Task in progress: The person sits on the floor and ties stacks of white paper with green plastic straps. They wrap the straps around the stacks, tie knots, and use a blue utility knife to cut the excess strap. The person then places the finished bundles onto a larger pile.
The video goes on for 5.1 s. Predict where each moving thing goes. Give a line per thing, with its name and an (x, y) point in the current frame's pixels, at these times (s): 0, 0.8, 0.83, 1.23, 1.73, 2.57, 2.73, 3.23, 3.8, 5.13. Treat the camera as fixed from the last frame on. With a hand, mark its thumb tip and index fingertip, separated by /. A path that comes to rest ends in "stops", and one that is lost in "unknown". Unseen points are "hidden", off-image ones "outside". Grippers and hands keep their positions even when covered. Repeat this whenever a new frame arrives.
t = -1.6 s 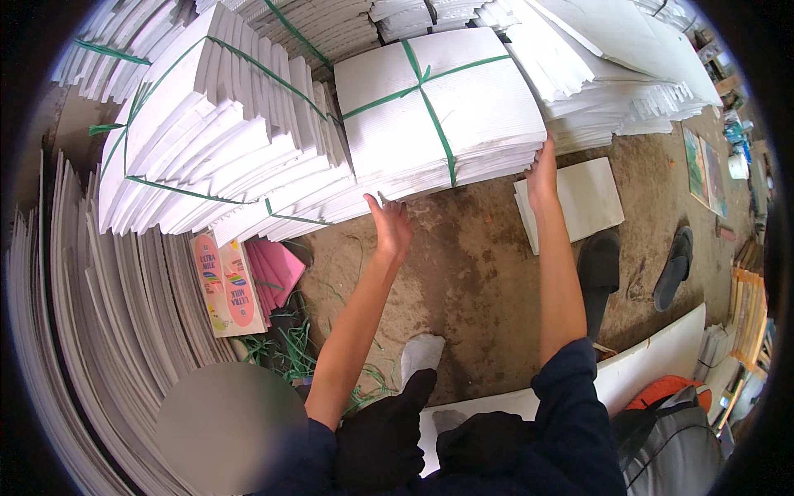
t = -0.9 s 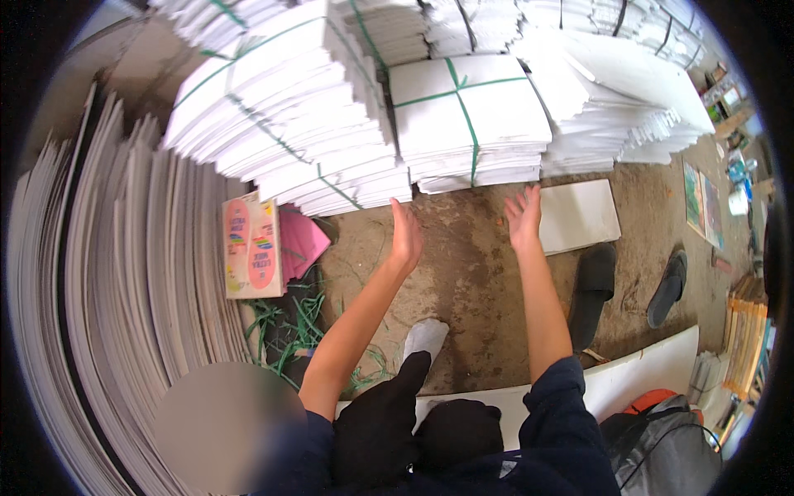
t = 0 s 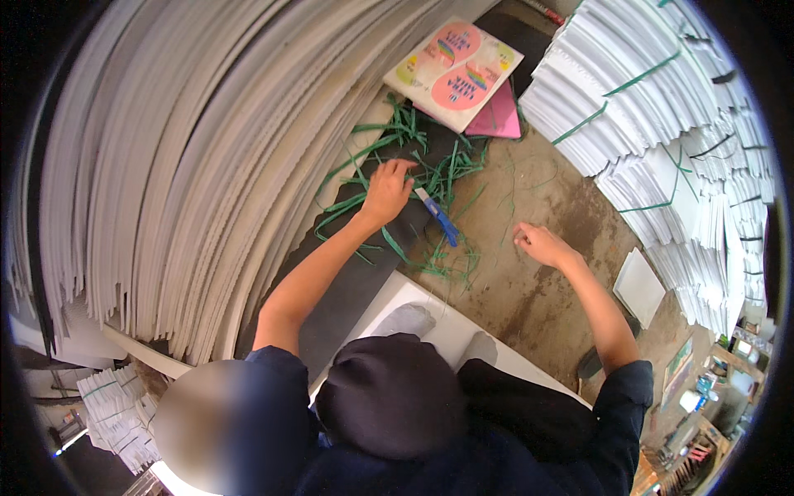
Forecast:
green plastic strap: (397, 143) (493, 135) (498, 134) (661, 57) (722, 134) (658, 92) (680, 151) (693, 121) (689, 77) (708, 125)
left hand: (411, 184)/(409, 167) (420, 136)/(411, 134) (422, 131)/(412, 128) (635, 25)/(630, 32) (682, 97)/(665, 103) outside (559, 25)/outside (650, 50)/(646, 72) (673, 83)/(677, 94) (682, 97)/(670, 122)
right hand: (518, 235)/(517, 230) (588, 144)/(581, 144) (596, 145)/(590, 148) (670, 103)/(691, 83) (736, 170)/(725, 162) (717, 178)/(710, 182) (714, 175)/(705, 176) (722, 182)/(718, 180) (684, 135)/(670, 124) (714, 146)/(690, 131)

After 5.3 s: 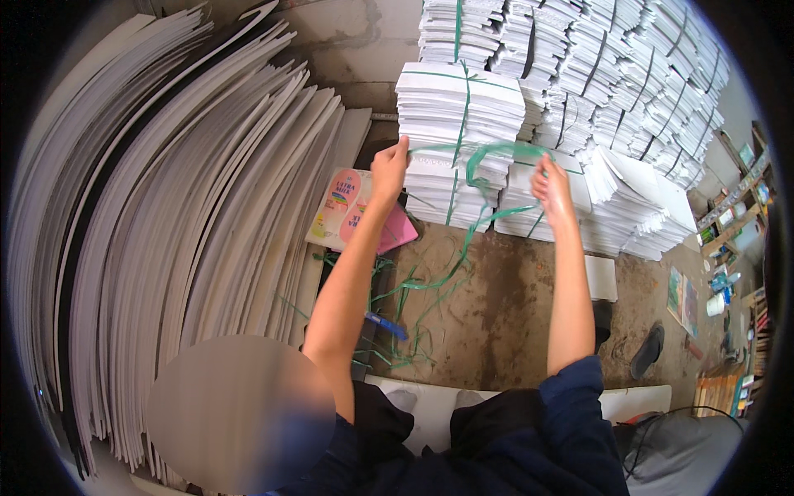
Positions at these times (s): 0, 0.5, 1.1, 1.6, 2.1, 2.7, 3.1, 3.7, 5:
green plastic strap: (490, 151) (469, 304) (483, 296) (473, 305) (481, 293) (542, 278) (505, 257) (477, 282) (489, 263)
left hand: (415, 149)/(415, 168) (311, 261)/(307, 258) (430, 316)/(436, 296) (438, 324)/(442, 314) (444, 302)/(441, 303) (370, 274)/(355, 258) (469, 245)/(477, 254) (457, 215)/(475, 231) (468, 268)/(463, 270)
right hand: (546, 157)/(538, 174) (604, 291)/(595, 295) (482, 313)/(481, 312) (467, 340)/(467, 328) (492, 299)/(495, 296) (547, 290)/(549, 291) (504, 262)/(503, 262) (486, 292)/(487, 294) (516, 257)/(522, 247)

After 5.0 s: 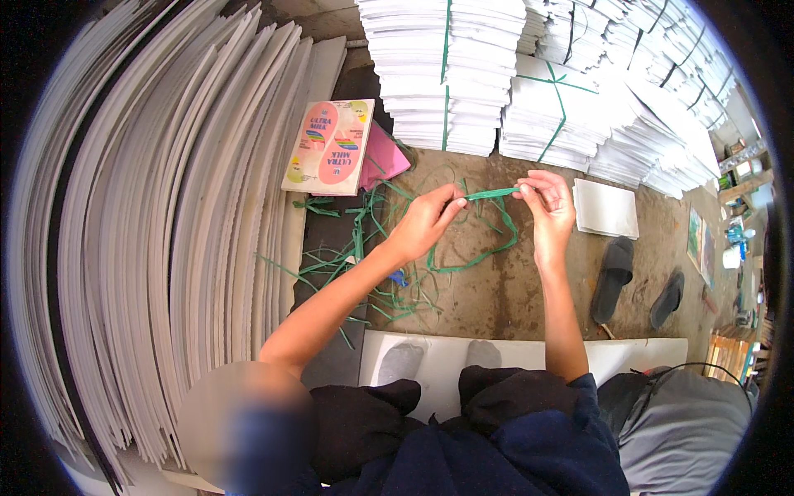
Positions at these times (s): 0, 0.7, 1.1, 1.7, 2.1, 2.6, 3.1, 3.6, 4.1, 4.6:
green plastic strap: (490, 195) (452, 254) (477, 249) (497, 224) (460, 238) (486, 217) (453, 241) (429, 242) (463, 211) (465, 204)
left hand: (463, 203)/(458, 205) (415, 191)/(428, 200) (437, 292)/(429, 296) (495, 228)/(496, 244) (466, 190)/(471, 207) (477, 229)/(478, 241) (427, 194)/(438, 206) (420, 201)/(430, 213) (456, 223)/(464, 231) (463, 208)/(469, 214)
right hand: (524, 186)/(531, 174) (462, 276)/(464, 269) (499, 211)/(486, 208) (484, 230)/(487, 250) (453, 272)/(461, 281) (497, 222)/(486, 211) (539, 207)/(529, 206) (523, 232)/(534, 224) (495, 199)/(485, 203) (491, 197)/(478, 201)

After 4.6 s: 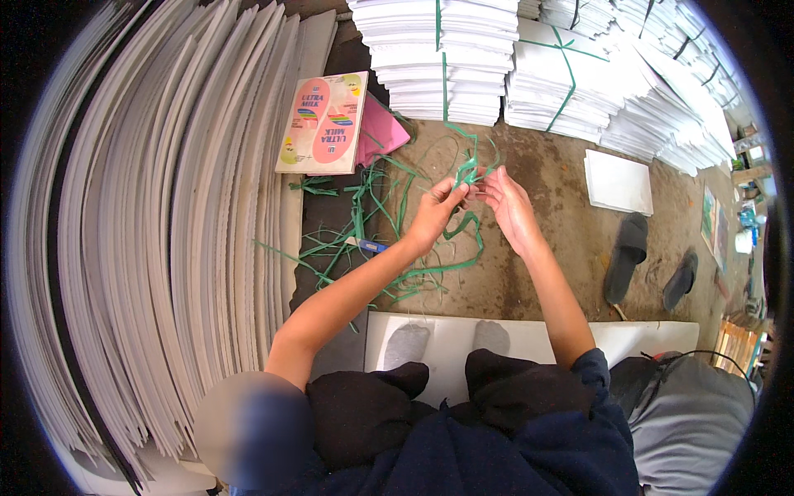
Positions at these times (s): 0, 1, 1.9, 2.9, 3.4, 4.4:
green plastic strap: (466, 180) (444, 195) (453, 220) (479, 197) (485, 198) (459, 197)
left hand: (464, 184)/(471, 190) (384, 159)/(389, 167) (426, 223)/(425, 205) (377, 194)/(369, 179) (467, 201)/(468, 184) (434, 197)/(436, 204)
right hand: (494, 172)/(481, 176) (543, 173)/(537, 173) (497, 206)/(502, 183) (587, 237)/(596, 235) (499, 220)/(506, 208) (482, 202)/(478, 206)

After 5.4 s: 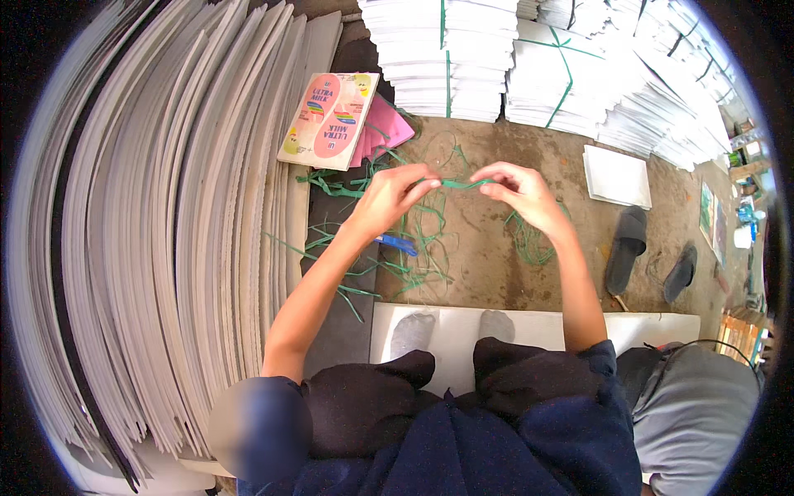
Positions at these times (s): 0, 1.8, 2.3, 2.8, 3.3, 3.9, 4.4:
green plastic strap: (459, 185) (479, 190) (460, 183) (473, 194) (463, 196) (476, 198) (477, 197)
left hand: (434, 187)/(430, 183) (477, 198)/(476, 194) (460, 187)/(469, 191) (467, 196)/(469, 204) (473, 205)/(466, 199) (474, 199)/(475, 198) (473, 200)/(475, 202)
right hand: (485, 191)/(480, 183) (491, 191)/(497, 188) (477, 196)/(482, 167) (483, 201)/(491, 175) (482, 197)/(500, 173) (486, 194)/(502, 173) (488, 197)/(503, 185)

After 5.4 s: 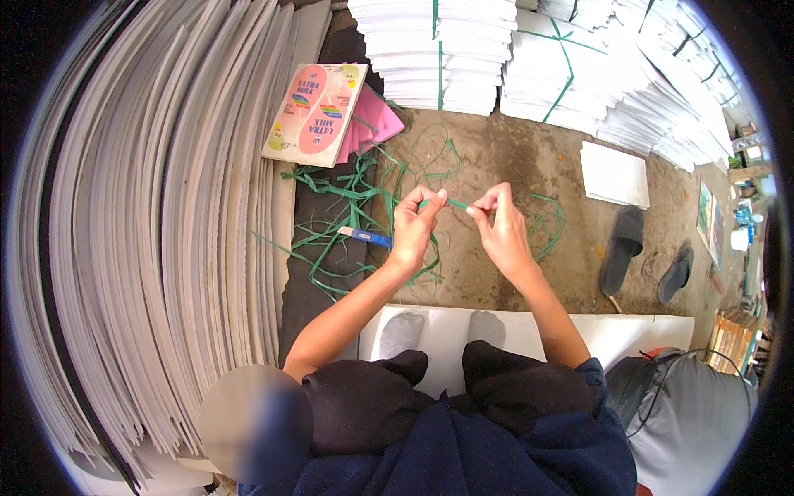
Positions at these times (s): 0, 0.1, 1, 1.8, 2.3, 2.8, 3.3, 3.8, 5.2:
green plastic strap: (455, 203) (454, 210) (447, 226) (458, 196) (489, 200) (478, 208) (472, 210) (462, 183) (456, 208)
left hand: (442, 193)/(440, 206) (439, 197)/(438, 210) (443, 213)/(429, 219) (451, 207)/(453, 209) (454, 218)/(459, 224) (467, 214)/(466, 211) (464, 210)/(465, 210) (361, 177)/(355, 176) (330, 183)/(328, 194)
right hand: (474, 208)/(489, 201) (471, 215)/(482, 210) (459, 233)/(470, 229) (479, 209)/(493, 199) (525, 168)/(534, 157) (492, 191)/(492, 181) (478, 208)/(492, 182) (563, 196)/(575, 183) (610, 253)/(606, 254)

